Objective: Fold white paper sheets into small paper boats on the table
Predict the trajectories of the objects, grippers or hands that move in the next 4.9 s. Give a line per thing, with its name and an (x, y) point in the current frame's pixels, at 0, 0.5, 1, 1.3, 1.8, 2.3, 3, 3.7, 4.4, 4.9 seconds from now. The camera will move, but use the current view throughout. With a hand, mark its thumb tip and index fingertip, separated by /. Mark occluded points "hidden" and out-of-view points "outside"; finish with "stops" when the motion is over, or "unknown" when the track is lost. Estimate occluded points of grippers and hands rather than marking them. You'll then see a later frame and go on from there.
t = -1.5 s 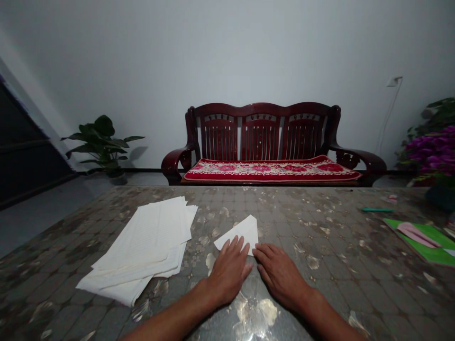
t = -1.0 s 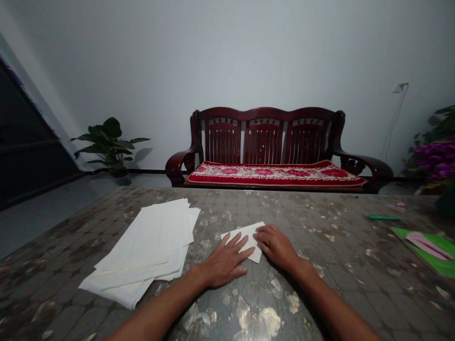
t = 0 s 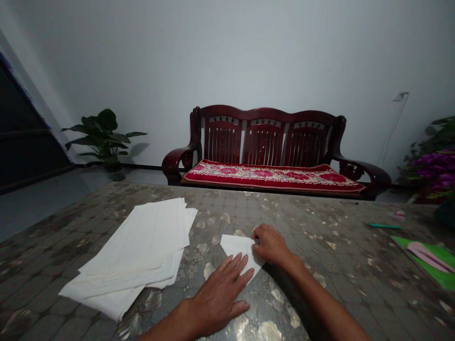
folded white paper sheet: (244, 250) (242, 250) (242, 249) (245, 251) (248, 258) (247, 256) (247, 255) (246, 251) (247, 256) (246, 260)
right hand: (259, 246)/(254, 241) (258, 244)/(251, 239) (258, 247)/(251, 239) (265, 253)/(262, 248) (264, 252)/(263, 253) (263, 251)/(266, 257) (266, 259)/(264, 259) (247, 267)/(244, 246) (268, 254)/(269, 255) (264, 263)/(256, 240)

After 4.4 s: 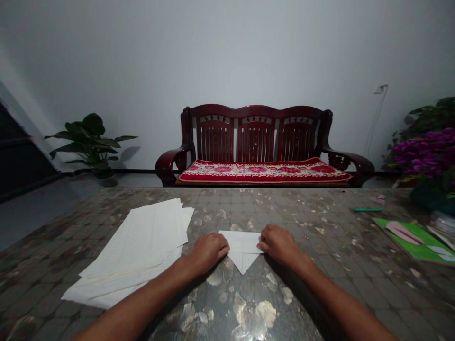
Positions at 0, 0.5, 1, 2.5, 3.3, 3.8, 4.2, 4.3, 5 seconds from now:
folded white paper sheet: (243, 248) (243, 252) (241, 223) (243, 239) stops
left hand: (226, 252)/(226, 256) (226, 255)/(231, 234) (226, 223)/(226, 228) (226, 244)/(222, 249) (225, 245)/(223, 249) (224, 245)/(220, 249) (223, 242)/(218, 248) (223, 243)/(218, 248) (223, 243)/(235, 229)
right hand: (263, 244)/(265, 245) (260, 253)/(251, 233) (257, 223)/(254, 223) (264, 243)/(263, 244) (272, 247)/(270, 248) (268, 243)/(271, 250) stops

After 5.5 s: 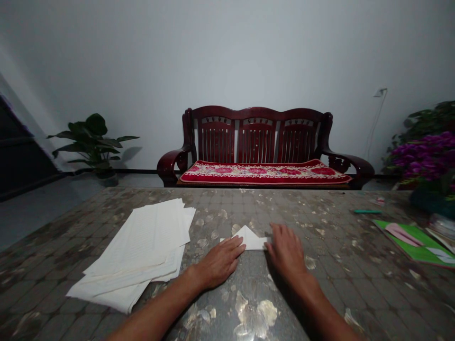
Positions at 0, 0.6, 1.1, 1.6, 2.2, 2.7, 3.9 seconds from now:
folded white paper sheet: (247, 240) (245, 237) (244, 240) (238, 230) (242, 250) (247, 251) (251, 235)
left hand: (235, 260)/(248, 247) (237, 267)/(247, 244) (216, 258)/(226, 247) (218, 247)/(229, 223) (240, 237)/(238, 239) (241, 239)/(242, 236) (244, 231)/(243, 234)
right hand: (267, 241)/(268, 227) (237, 261)/(243, 239) (266, 262)/(261, 243) (262, 244)/(252, 232) (248, 256)/(243, 236) (253, 243)/(263, 218) (260, 241)/(253, 237)

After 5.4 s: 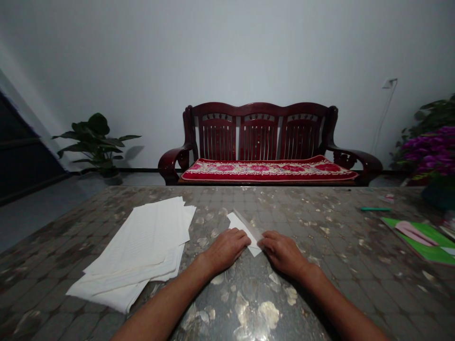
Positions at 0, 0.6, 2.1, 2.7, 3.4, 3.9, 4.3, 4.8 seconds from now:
left hand: (246, 249)/(247, 248) (248, 249)/(249, 248) (249, 243)/(248, 247) (249, 243)/(248, 247) (251, 242)/(248, 245) (248, 241)/(249, 240) (250, 251)/(256, 246) (251, 250)/(255, 242)
right hand: (266, 248)/(258, 249) (259, 250)/(254, 252) (262, 246)/(262, 250) (261, 246)/(261, 248) (261, 241)/(261, 246) (260, 241)/(260, 239) (262, 241)/(260, 226) (264, 235)/(263, 239)

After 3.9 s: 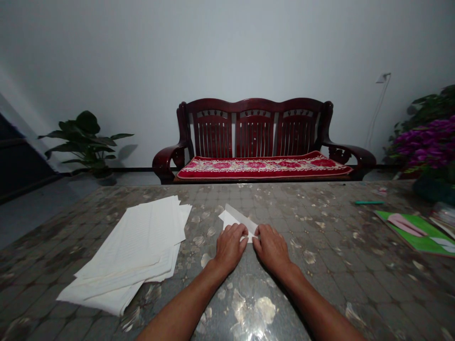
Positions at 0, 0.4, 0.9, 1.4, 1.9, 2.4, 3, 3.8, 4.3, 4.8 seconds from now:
folded white paper sheet: (237, 221) (235, 224) (237, 223) (239, 221) (240, 219) (241, 249) (233, 264) (231, 275) (230, 276) (235, 280)
left hand: (245, 238)/(246, 237) (247, 247)/(252, 242) (248, 247)/(252, 239) (249, 234)/(249, 235) (246, 228)/(247, 229) (251, 221)/(248, 231) (244, 236)/(238, 238) (245, 246)/(248, 248) (241, 253)/(249, 247) (239, 255)/(246, 245)
right hand: (257, 237)/(257, 236) (258, 238)/(256, 223) (261, 232)/(260, 235) (262, 223)/(255, 229) (253, 232)/(252, 229) (252, 226)/(250, 226) (247, 236)/(249, 234) (254, 242)/(251, 246) (256, 249)/(252, 250) (256, 255)/(247, 245)

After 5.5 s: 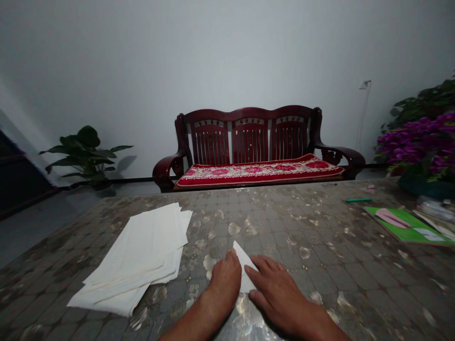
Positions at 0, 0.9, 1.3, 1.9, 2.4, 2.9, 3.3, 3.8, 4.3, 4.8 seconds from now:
folded white paper sheet: (244, 270) (248, 268) (249, 235) (249, 248) (245, 254) (244, 247) (241, 242) (238, 236) stops
left hand: (230, 265)/(235, 256) (231, 259)/(229, 252) (228, 243)/(222, 244) (226, 243)/(226, 247) (225, 252)/(234, 245) (229, 254)/(236, 239) (234, 256)/(241, 249) (239, 261)/(236, 256) (235, 256)/(237, 258) (232, 253)/(236, 256)
right hand: (254, 291)/(244, 265) (267, 263)/(253, 252) (265, 248)/(264, 225) (258, 254)/(255, 250) (257, 261)/(247, 256) (258, 260)/(253, 260) (249, 260)/(247, 256) (242, 258)/(244, 252) (239, 257)/(243, 250) (242, 257)/(244, 254)

